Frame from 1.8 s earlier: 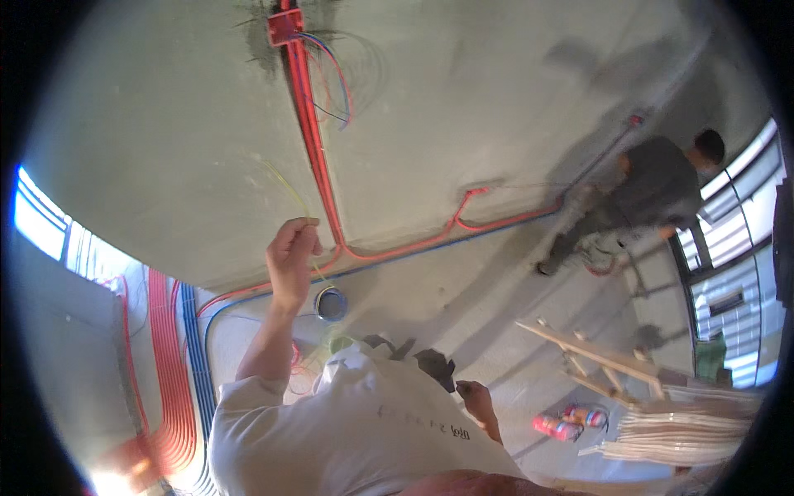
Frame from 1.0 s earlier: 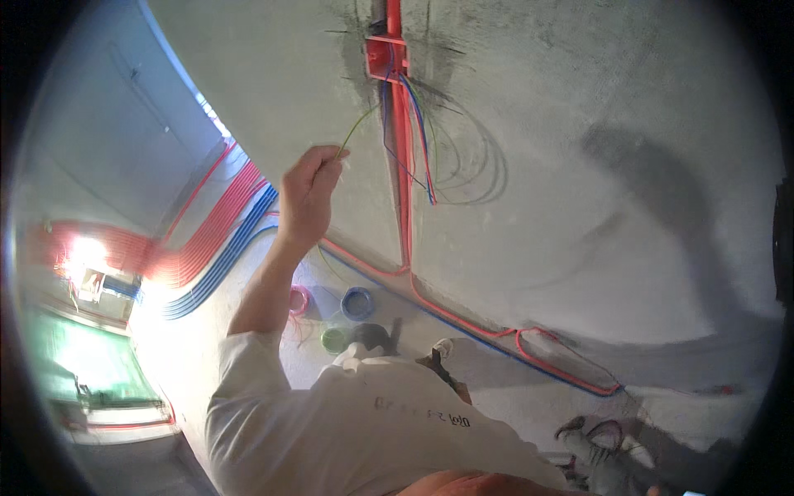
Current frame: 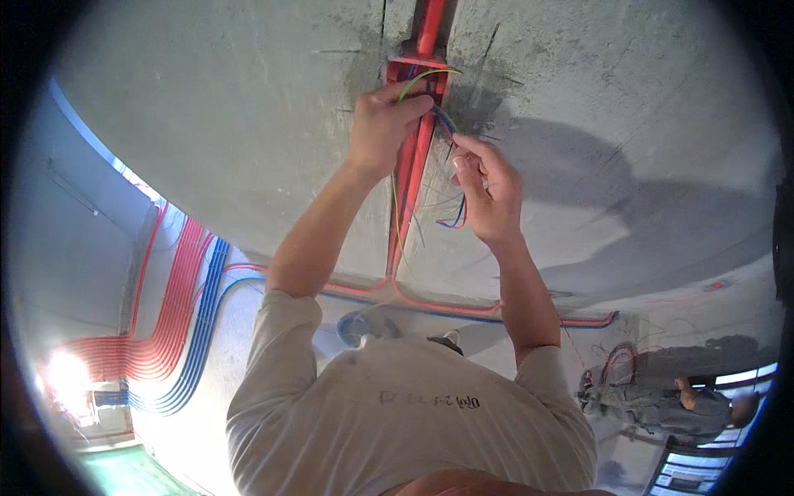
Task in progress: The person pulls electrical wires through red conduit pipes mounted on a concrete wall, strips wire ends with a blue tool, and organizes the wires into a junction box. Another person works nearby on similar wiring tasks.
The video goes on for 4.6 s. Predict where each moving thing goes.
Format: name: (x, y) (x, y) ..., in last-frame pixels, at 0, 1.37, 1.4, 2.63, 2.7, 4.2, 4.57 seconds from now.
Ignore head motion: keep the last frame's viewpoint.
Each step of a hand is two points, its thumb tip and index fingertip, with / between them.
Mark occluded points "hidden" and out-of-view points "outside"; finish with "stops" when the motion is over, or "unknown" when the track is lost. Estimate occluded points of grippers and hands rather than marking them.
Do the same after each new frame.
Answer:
yellow-green wire: (411, 83) (369, 136) (366, 137) (322, 230) (320, 224) (359, 307) (392, 185)
left hand: (427, 99)/(431, 90) (372, 151)/(375, 165) (371, 151)/(374, 165) (399, 128)/(399, 124) (402, 125)/(400, 121) (417, 170)/(409, 162) (318, 280)/(310, 274)
right hand: (459, 160)/(457, 140) (422, 128)/(415, 114) (421, 128)/(414, 114) (426, 147)/(403, 126) (419, 146)/(399, 123) (415, 134)/(416, 118) (415, 137)/(425, 112)

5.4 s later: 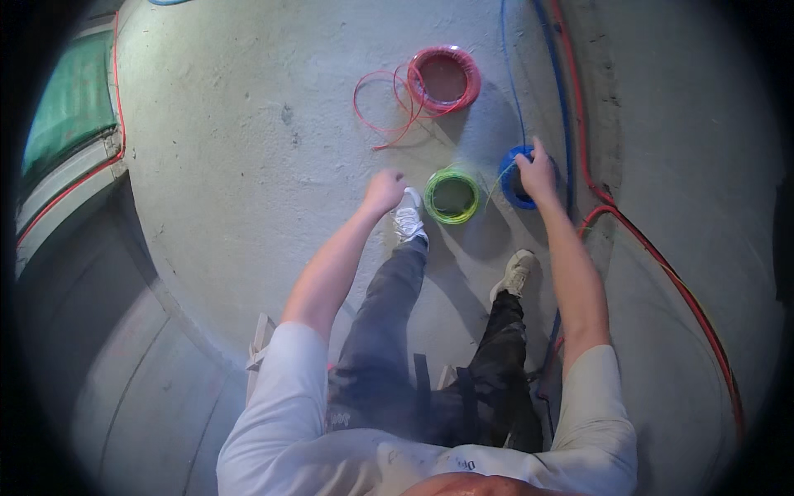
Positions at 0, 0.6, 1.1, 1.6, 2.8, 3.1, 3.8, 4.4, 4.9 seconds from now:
red wire: (378, 146) (384, 131) outside outside hidden hidden outside hidden hidden
blue wire: (516, 105) (530, 136) outside hidden hidden hidden outside (634, 491) hidden
left hand: (402, 183)/(400, 179) (390, 146)/(388, 150) outside outside unknown
right hand: (519, 156)/(536, 139) (530, 176)/(522, 154) outside/(464, 494) outside unknown

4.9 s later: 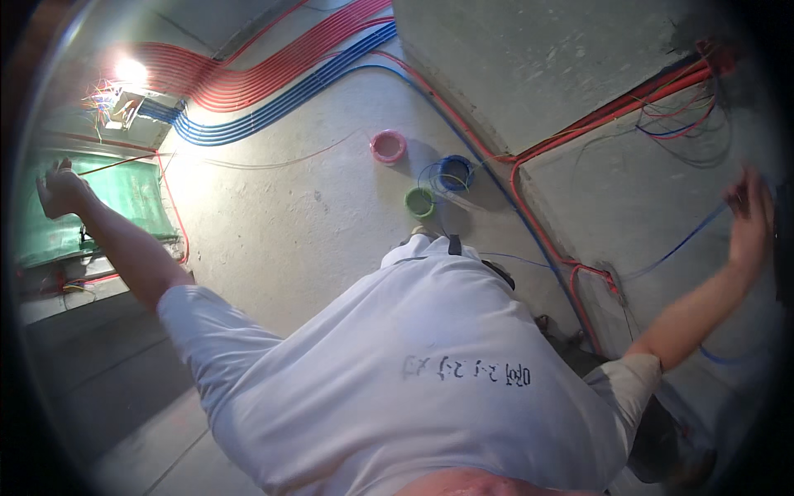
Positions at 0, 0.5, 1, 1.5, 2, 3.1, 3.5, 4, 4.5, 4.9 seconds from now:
red wire: (105, 167) (153, 196) (460, 110) (567, 159) (625, 162) (633, 147) (619, 127) (611, 179) (586, 154) (575, 147)
blue wire: (701, 226) (613, 174) (485, 132) (568, 165) (628, 164) (635, 154) (619, 132) (606, 181) (579, 152) (568, 147)
left hand: (53, 171)/(55, 166) (118, 131)/(129, 119) (489, 197)/(487, 206) (592, 109)/(588, 113) (588, 171)/(581, 175) (594, 153)/(599, 156) (597, 131)/(596, 136) (501, 162)/(502, 152) (457, 183)/(455, 177) (451, 195)/(446, 191)
right hand: (755, 182)/(745, 163) (655, 90)/(632, 88) (493, 132)/(479, 128) (569, 181)/(566, 178) (678, 143)/(660, 134) (667, 151)/(678, 109) (644, 137)/(635, 132) (630, 182)/(629, 179) (608, 157)/(606, 158) (601, 147)/(599, 146)

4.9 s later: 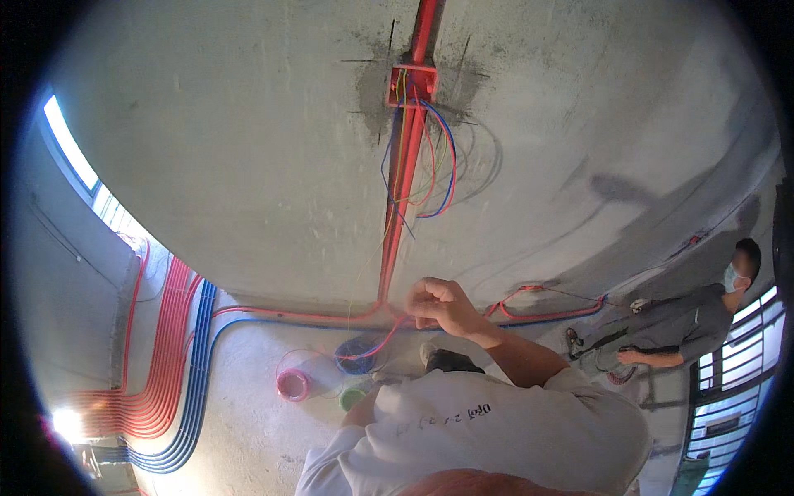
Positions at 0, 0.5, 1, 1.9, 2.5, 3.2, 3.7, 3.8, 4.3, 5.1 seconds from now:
yellow-green wire: (399, 149) (399, 149) (399, 149) (399, 149) (399, 149) (399, 149) (399, 149) (399, 149) (392, 129) (401, 120)
red wire: (392, 332) (404, 293) (398, 251) (341, 210) (376, 220) (364, 227) (352, 149) (345, 107) (354, 124) (387, 128)
blue wire: (388, 340) (408, 294) (403, 251) (343, 207) (381, 214) (368, 223) (355, 145) (349, 104) (357, 122) (392, 130)
blue electrical tape roll: hidden hidden (380, 318) (403, 214) (400, 231) (402, 242) (435, 218) (441, 196) (410, 103) (405, 94)
left hand: (366, 394)/(362, 394) (373, 396)/(369, 399) (377, 313)/(384, 299) (373, 240)/(363, 220) (379, 254)/(387, 246) (380, 259)/(385, 248) (382, 176)/(377, 169) (386, 129)/(365, 121) (374, 153)/(375, 140) (379, 126)/(375, 125)
right hand: (410, 307)/(408, 305) (415, 273)/(413, 273) (411, 236)/(411, 237) (423, 238)/(405, 211) (415, 258)/(397, 238) (415, 252)/(390, 231) (433, 211)/(420, 209) (441, 194)/(432, 189) (417, 127)/(421, 103) (401, 125)/(413, 97)

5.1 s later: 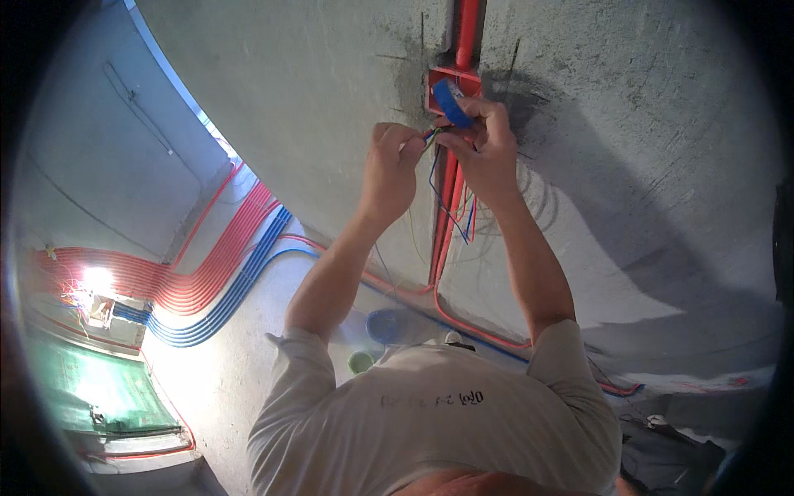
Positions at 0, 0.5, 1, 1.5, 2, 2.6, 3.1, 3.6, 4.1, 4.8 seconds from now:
yellow-green wire: (429, 135) (425, 154) (388, 188) (394, 208) (376, 237) (388, 231) (436, 136) (437, 129) (376, 233) (381, 232)
red wire: (423, 138) (395, 218) (375, 206) (386, 211) (363, 239) (374, 227) (366, 248) (367, 234) (364, 236) (369, 229)
blue wire: (428, 141) (389, 230) (367, 212) (377, 220) (358, 243) (377, 234) (364, 242) (365, 229) (367, 239) (372, 232)
blue electrical tape roll: (453, 103) (450, 110) (422, 123) (440, 116) (432, 153) (431, 148) (422, 129) (418, 111) (418, 107) (409, 110)
left hand: (412, 134)/(413, 131) (419, 143)/(426, 140) (415, 145)/(421, 138) (415, 149)/(417, 143) (400, 137)/(411, 129) (412, 146)/(417, 142) (420, 152)/(421, 143) (420, 144)/(419, 141) (413, 144)/(408, 144) (420, 131)/(404, 126)
right hand: (442, 137)/(461, 108) (444, 141)/(458, 115) (436, 148)/(433, 127) (437, 140)/(449, 113) (441, 168)/(430, 164) (433, 158)/(446, 135) (432, 146)/(431, 121) (429, 138)/(421, 126) (434, 110)/(420, 111) (445, 103)/(448, 69)

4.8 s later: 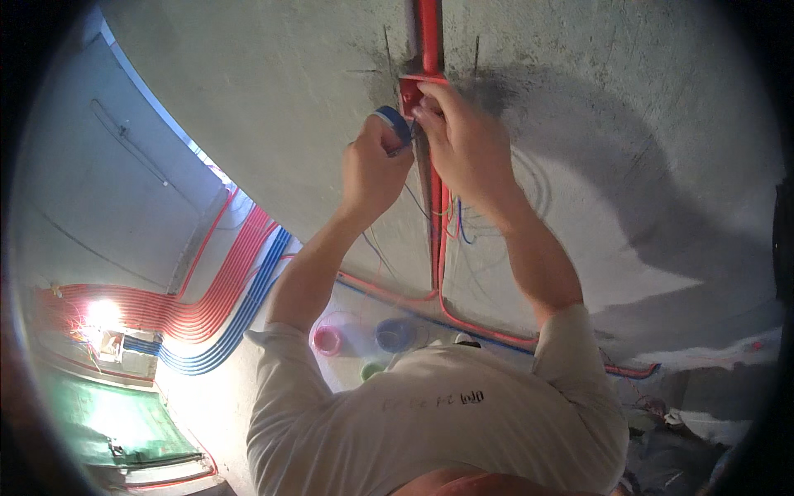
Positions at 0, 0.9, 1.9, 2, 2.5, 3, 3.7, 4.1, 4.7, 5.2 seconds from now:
yellow-green wire: (378, 246) (385, 258) (386, 257) (384, 276) (369, 314) (373, 295) (378, 267) (376, 273) (373, 267) hidden
red wire: (367, 243) (372, 260) hidden hidden (416, 166) (395, 200) (368, 247) hidden hidden hidden
blue wire: (370, 246) (375, 260) (363, 274) (370, 290) (345, 319) (365, 290) (360, 269) (363, 286) (354, 286) hidden
blue electrical tape roll: (393, 126) (404, 132) (425, 136) (424, 141) (432, 181) (411, 159) (411, 165) (400, 148) (419, 172) (381, 154)
left hand: (406, 145)/(390, 142) (414, 152)/(397, 151) (421, 173)/(419, 180) (414, 177)/(409, 175) (409, 179)/(400, 178) (404, 169)/(399, 170) (401, 163)/(402, 168) (408, 160)/(398, 161) (407, 168)/(398, 164) (396, 176)/(394, 177)
right hand: (426, 117)/(426, 84) (427, 134)/(428, 106) (429, 143)/(434, 97) (428, 154)/(436, 105) (445, 180)/(438, 156) (432, 163)/(426, 119) (420, 182)/(415, 139) (406, 135)/(396, 120) (443, 195)/(428, 169) (376, 169)/(380, 117)

